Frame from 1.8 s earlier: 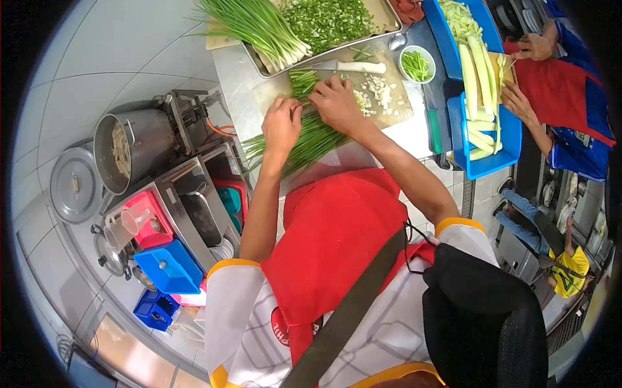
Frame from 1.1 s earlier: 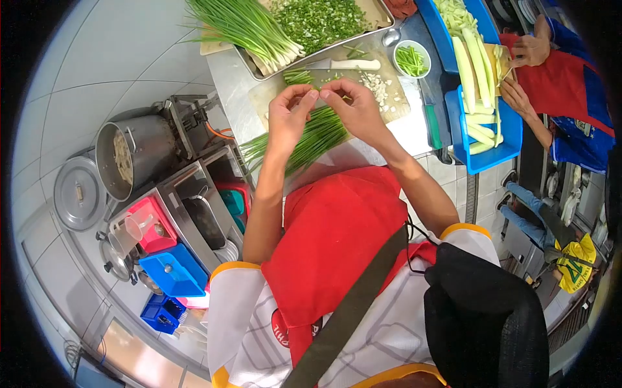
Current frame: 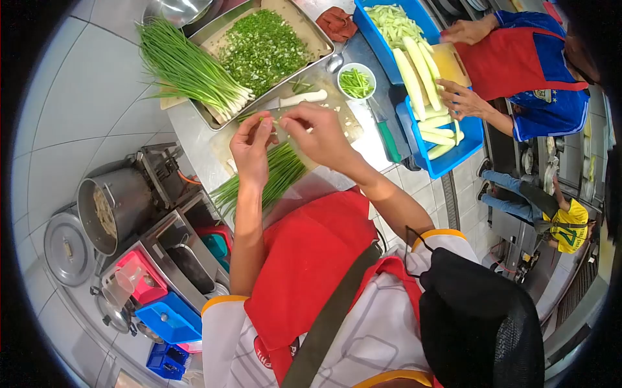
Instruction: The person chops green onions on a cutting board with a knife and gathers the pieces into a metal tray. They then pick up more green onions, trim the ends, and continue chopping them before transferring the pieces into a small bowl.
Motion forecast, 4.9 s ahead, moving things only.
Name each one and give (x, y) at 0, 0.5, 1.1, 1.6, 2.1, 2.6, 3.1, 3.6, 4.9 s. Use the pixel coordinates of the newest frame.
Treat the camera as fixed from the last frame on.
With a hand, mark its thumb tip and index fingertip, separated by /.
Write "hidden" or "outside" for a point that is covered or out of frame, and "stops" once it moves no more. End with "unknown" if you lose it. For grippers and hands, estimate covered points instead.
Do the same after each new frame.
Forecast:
short green onion piece: (273, 119) (271, 117) (275, 112) (274, 111) (358, 76) hidden hidden hidden hidden
short green onion piece: hidden hidden hidden hidden hidden hidden (233, 143) (261, 121) (298, 111)
left hand: (265, 120)/(266, 112) (262, 120)/(260, 103) (265, 113)/(262, 104) (260, 111)/(257, 104) (252, 136)/(247, 129) (246, 149)/(242, 146) (229, 152)/(230, 152) (254, 133)/(259, 131) (290, 123)/(292, 122)
right hand: (284, 122)/(285, 121) (304, 95)/(299, 90) (291, 101)/(287, 106) (296, 91)/(302, 89) (365, 83)/(360, 75) (274, 144)/(266, 140) (266, 142)/(267, 144) (356, 88)/(355, 87) (332, 96)/(326, 97)

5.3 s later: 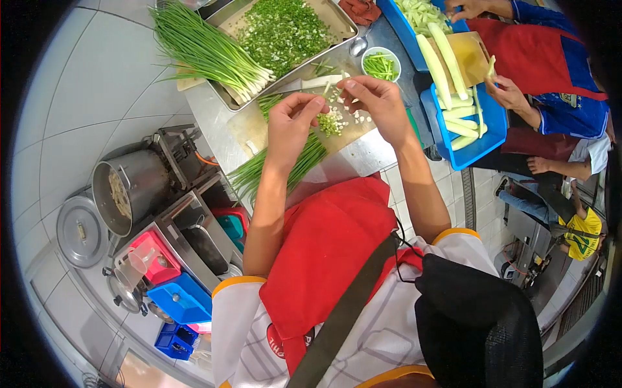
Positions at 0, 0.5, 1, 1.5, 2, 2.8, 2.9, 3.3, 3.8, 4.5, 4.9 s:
short green onion piece: (327, 90) (320, 72) hidden hidden hidden hidden hidden hidden hidden hidden hidden
short green onion piece: hidden hidden hidden (276, 114) (283, 110) (288, 103) (290, 102) (282, 100) (297, 96) hidden hidden
left hand: (322, 100)/(324, 100) (315, 78)/(310, 75) (259, 122)/(254, 117) (278, 119)/(269, 114) (281, 118)/(281, 117) (284, 110)/(285, 108) (285, 110)/(285, 108) (277, 111)/(276, 101) (284, 107)/(275, 89) (271, 125)/(267, 121) (265, 129)/(262, 122)
right hand: (349, 83)/(339, 87) (395, 66)/(394, 62) (338, 90)/(342, 90) (326, 68)/(328, 67) (288, 111)/(289, 115) (291, 94)/(294, 101) (296, 92)/(301, 100) (325, 69)/(329, 65) (315, 98)/(313, 92) (335, 92)/(336, 77) (287, 126)/(283, 114)

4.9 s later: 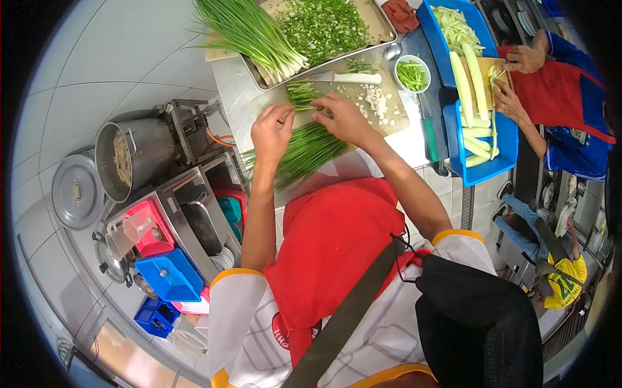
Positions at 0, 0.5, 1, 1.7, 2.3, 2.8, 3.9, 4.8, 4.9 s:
left hand: (292, 113)/(291, 106) (293, 105)/(289, 97) (349, 70)/(343, 62) (289, 113)/(286, 106) (295, 107)/(291, 101) (288, 107)/(286, 94) (293, 86)/(282, 85) (343, 96)/(338, 87) (315, 100)/(310, 93)
right hand: (314, 115)/(313, 102) (357, 91)/(355, 86) (417, 81)/(426, 74) (317, 110)/(315, 106) (394, 86)/(399, 73) (307, 111)/(303, 103) (368, 75)/(367, 74) (423, 74)/(423, 68) (422, 71)/(421, 64)

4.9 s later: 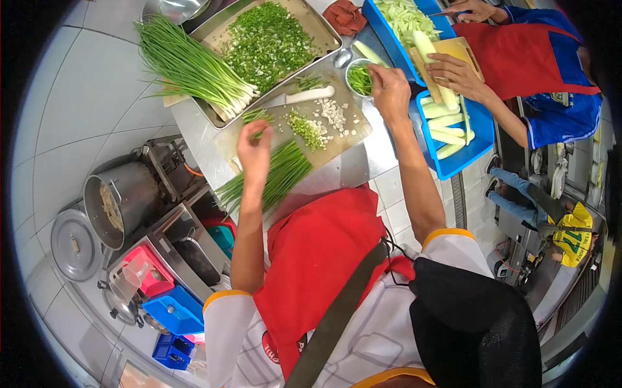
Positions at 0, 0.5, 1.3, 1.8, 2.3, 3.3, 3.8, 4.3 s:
long peeled pale green gourd strip: (371, 55) (368, 52) (405, 65) (431, 76) stops
short green onion piece: (253, 143) (253, 143) (248, 145) (246, 139) (249, 143) (246, 138) (242, 136) (239, 144)
left hand: (269, 128)/(264, 122) (248, 139)/(243, 135) (253, 149)/(246, 141) (249, 146)/(244, 141) (256, 148)/(251, 145) (252, 145)/(250, 142) (248, 145)/(248, 140) (246, 143)/(255, 140)
right hand: (373, 73)/(370, 67) (357, 51)/(364, 45) (404, 51)/(411, 50) (341, 78)/(339, 67) (303, 88)/(301, 88) (358, 71)/(358, 69) (301, 101)/(300, 95) (262, 124)/(263, 130)

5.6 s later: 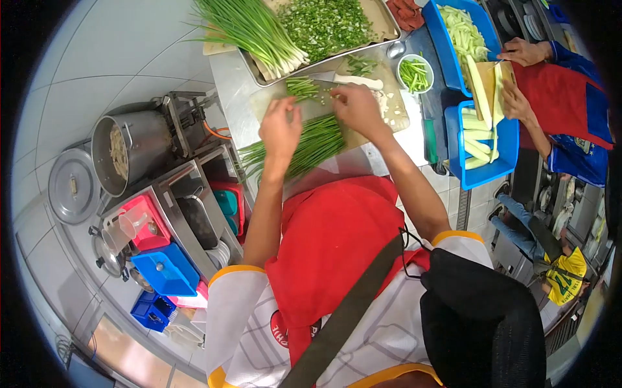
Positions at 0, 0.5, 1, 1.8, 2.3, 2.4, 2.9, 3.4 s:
left hand: (297, 107)/(293, 99) (294, 105)/(289, 96) (289, 107)/(287, 103) (310, 103)/(305, 88) (302, 93)/(295, 86) (301, 95)/(296, 89) (293, 102)/(288, 99) (290, 104)/(288, 101)
right hand: (335, 96)/(333, 92) (348, 85)/(348, 82) (318, 100)/(316, 99) (394, 83)/(397, 78) (415, 77)/(413, 74) (415, 77)/(414, 74) (422, 44)/(425, 44) (422, 42)/(436, 48)

